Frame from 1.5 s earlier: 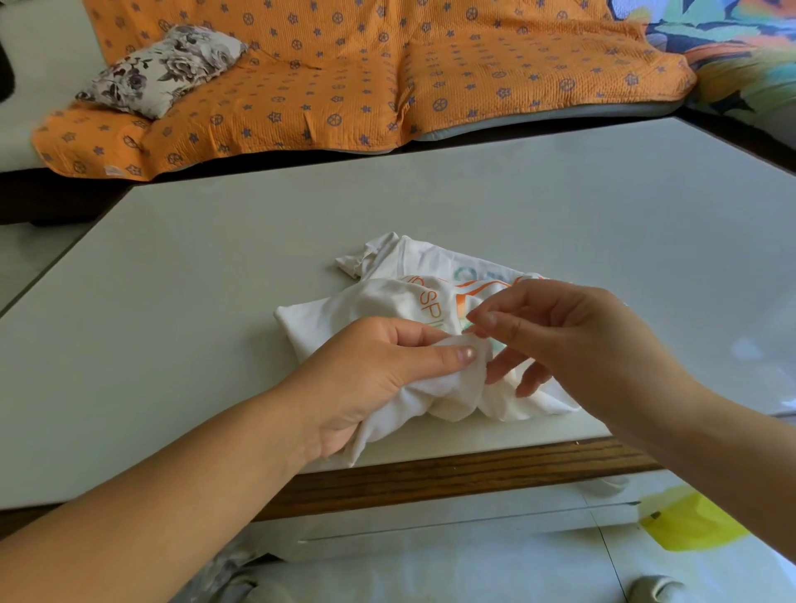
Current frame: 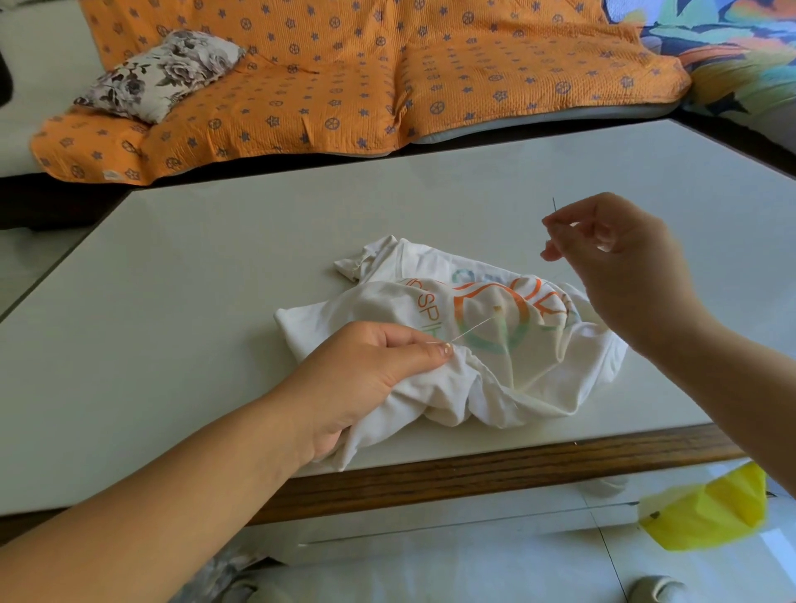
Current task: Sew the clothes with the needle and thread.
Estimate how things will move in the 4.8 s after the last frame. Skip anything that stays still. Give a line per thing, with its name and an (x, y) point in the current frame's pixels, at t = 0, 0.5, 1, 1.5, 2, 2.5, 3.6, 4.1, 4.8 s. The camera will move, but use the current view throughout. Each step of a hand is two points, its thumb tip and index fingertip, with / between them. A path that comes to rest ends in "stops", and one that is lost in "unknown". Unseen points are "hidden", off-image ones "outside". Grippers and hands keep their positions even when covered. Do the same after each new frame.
sewing needle with white thread: (555, 210) (470, 327) (473, 328) (458, 343) (456, 344) (467, 350) (536, 244) (554, 215) (490, 303)
left hand: (447, 352)/(456, 358) (446, 349)/(455, 355) (445, 343)/(448, 343) (440, 341)/(447, 337) (448, 345)/(451, 338) (464, 356)/(471, 354) stops
right hand: (554, 224)/(548, 227) (484, 329)/(481, 341) (482, 336)/(479, 349) (486, 356)/(458, 354) (481, 359)/(454, 357) (475, 355)/(454, 344) (533, 248)/(533, 246) (559, 210)/(559, 217) (499, 303)/(494, 318)

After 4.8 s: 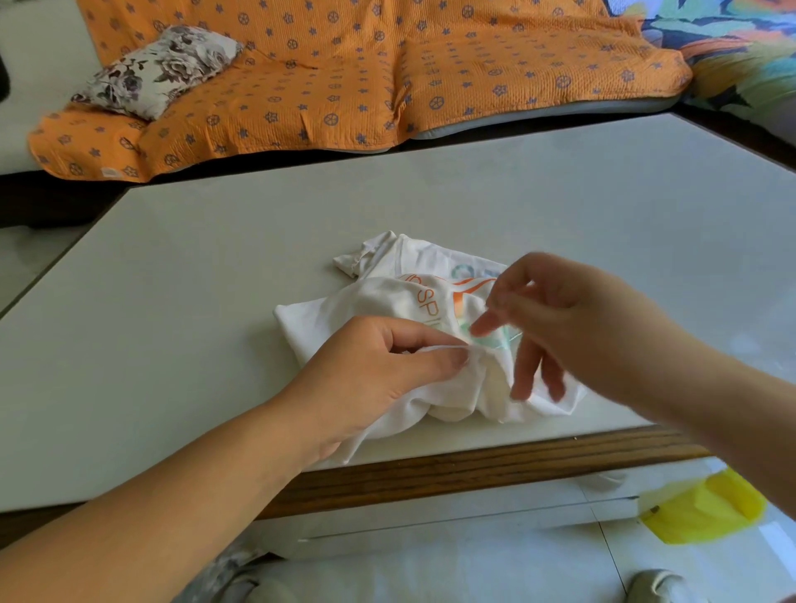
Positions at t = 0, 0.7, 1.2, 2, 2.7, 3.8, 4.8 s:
sewing needle with white thread: (490, 298) (472, 353) (474, 357) (462, 347) (474, 305) (594, 208) (477, 324)
left hand: (468, 356)/(477, 351) (460, 350)/(472, 352) (461, 352)/(473, 357) (460, 356)/(458, 348) (462, 353)/(466, 350) (460, 364)/(462, 360) (461, 353)/(463, 353)
right hand: (499, 299)/(494, 314) (504, 362)/(477, 369) (502, 368)/(478, 373) (471, 355)/(460, 358) (482, 299)/(479, 307) (592, 219)/(585, 228) (492, 336)/(480, 332)

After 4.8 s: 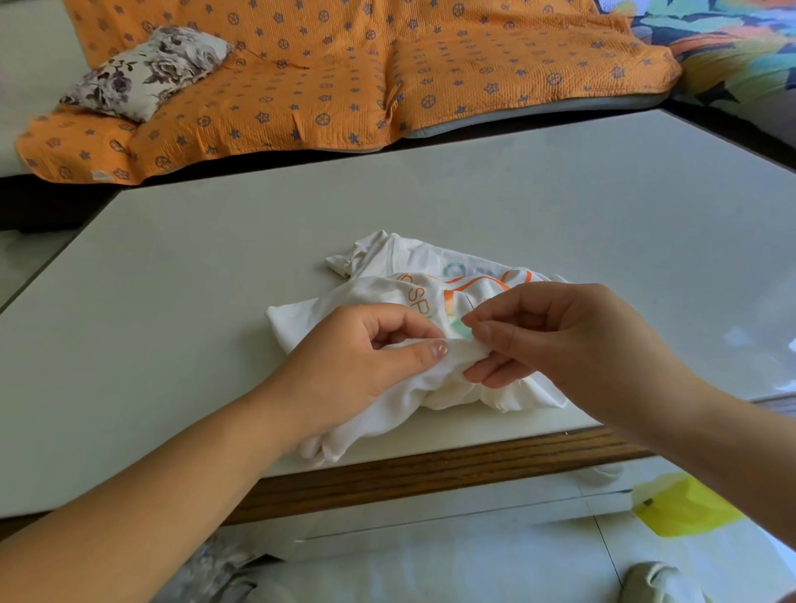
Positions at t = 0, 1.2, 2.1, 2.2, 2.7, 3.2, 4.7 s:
sewing needle with white thread: (465, 322) (466, 351) (460, 345) (459, 343) (468, 310) (534, 244) (466, 321)
left hand: (450, 350)/(452, 351) (444, 345)/(450, 341) (454, 351)/(458, 345) (455, 349)/(457, 345) (462, 344)/(464, 343) (449, 344)/(454, 346) (433, 340)/(441, 337)
right hand: (480, 334)/(469, 329) (488, 363)/(472, 367) (470, 359)/(454, 343) (468, 358)/(447, 341) (472, 302)/(468, 316) (517, 260)/(517, 258) (479, 327)/(478, 337)

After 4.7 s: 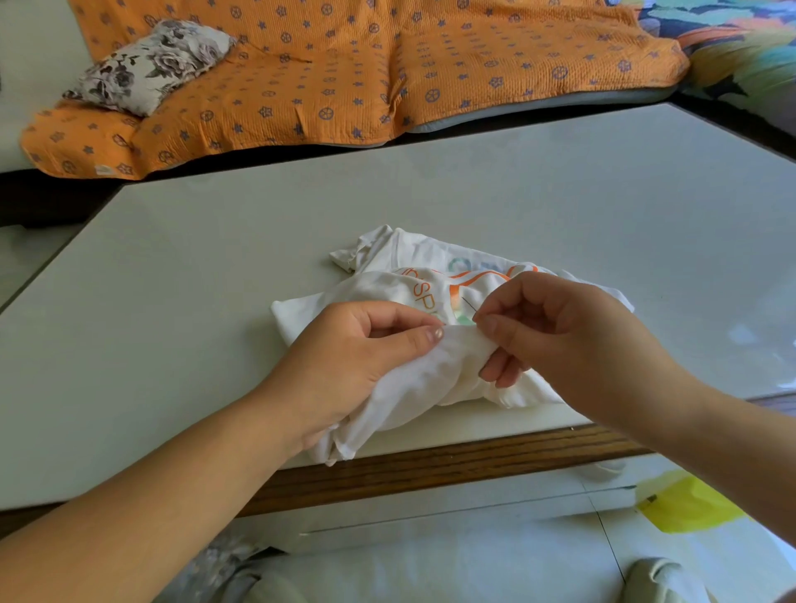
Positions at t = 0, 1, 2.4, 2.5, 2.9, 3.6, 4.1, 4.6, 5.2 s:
sewing needle with white thread: (473, 315) (457, 335) (517, 249) (538, 225) (581, 178) (515, 234) (461, 338) stops
left hand: (439, 334)/(447, 331) (437, 330)/(450, 329) (473, 344)/(483, 344) (472, 346)/(483, 344) (468, 349)/(484, 345) (459, 345)/(470, 344) (446, 341)/(462, 346) (448, 337)/(460, 341) (445, 337)/(457, 340)
right hand: (486, 321)/(484, 331) (487, 349)/(466, 350) (518, 250)/(512, 259) (531, 234)/(526, 235) (569, 190)/(567, 191) (518, 248)/(514, 256) (492, 344)/(463, 348) (491, 350)/(466, 356) (491, 348)/(468, 354)

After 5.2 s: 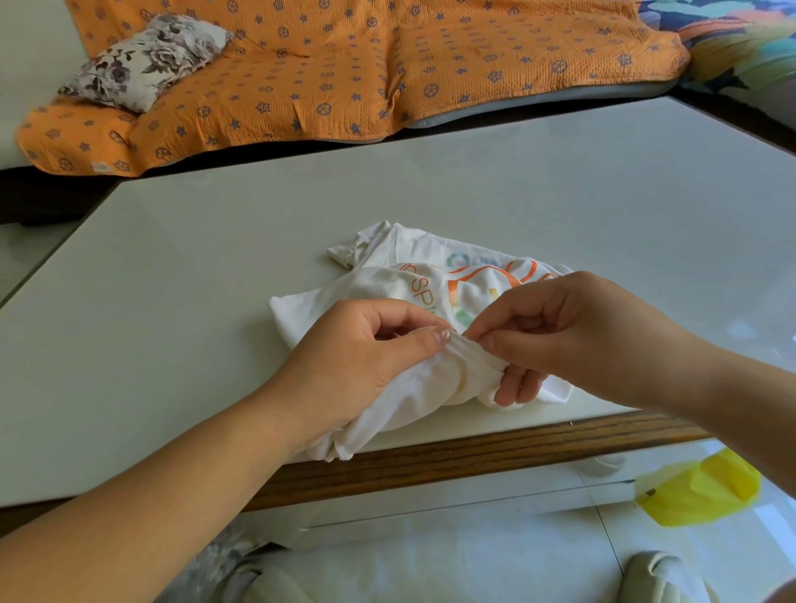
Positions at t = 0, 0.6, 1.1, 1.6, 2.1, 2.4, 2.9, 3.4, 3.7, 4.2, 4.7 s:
sewing needle with white thread: (460, 334) (458, 338) (456, 335) (466, 317) (528, 238) (563, 207) (548, 203) (468, 308) (464, 313) (454, 331) (450, 331)
left hand: (444, 332)/(456, 335) (452, 337)/(458, 338) (450, 343)/(452, 340) (462, 334)/(466, 336) (460, 340)/(468, 340) (453, 340)/(462, 341) (448, 343)/(456, 345) (445, 332)/(449, 337) (433, 324)/(442, 327) (433, 320)/(441, 321) (436, 320)/(442, 320)
right hand: (489, 343)/(466, 349) (474, 344)/(461, 350) (468, 342)/(454, 334) (471, 305)/(471, 313) (518, 247)/(518, 251) (552, 218)/(551, 219) (549, 209)/(547, 216) (477, 308)/(481, 321) (477, 319)/(480, 331) (469, 336)/(464, 348) (466, 337)/(462, 347)

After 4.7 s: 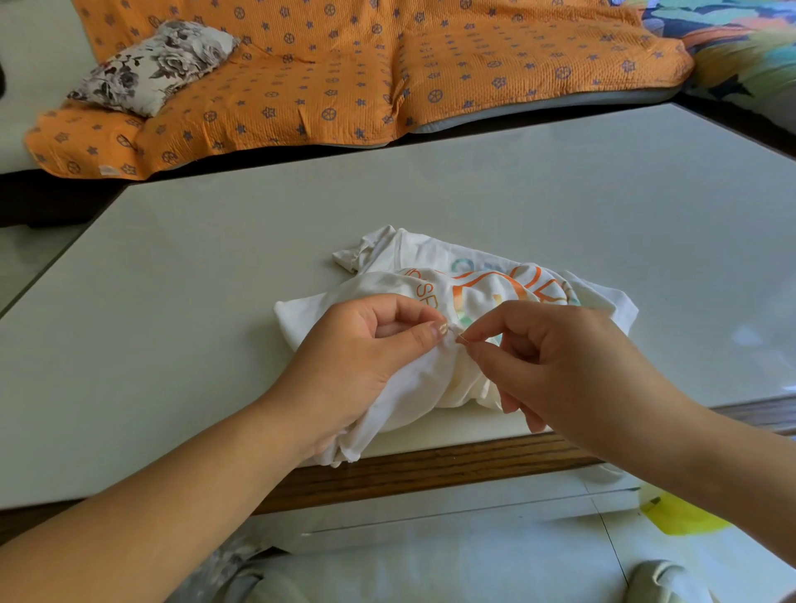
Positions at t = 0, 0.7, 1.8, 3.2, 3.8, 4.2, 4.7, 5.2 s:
sewing needle with white thread: (455, 337) (462, 326) (566, 194) (448, 304) (456, 319) (458, 322) (459, 326) (457, 315)
left hand: (442, 326)/(448, 326) (456, 336)/(473, 322) (464, 348)/(473, 349) (437, 318)/(449, 327) (436, 314)/(449, 319) (438, 313)/(451, 319) (437, 316)/(450, 321) (444, 322)/(457, 323)
right hand: (471, 342)/(467, 353) (467, 326)/(469, 326) (550, 216)/(547, 215) (471, 313)/(452, 317) (482, 320)/(461, 331) (481, 321)/(463, 333) (477, 326)/(458, 333) (473, 331)/(453, 336)

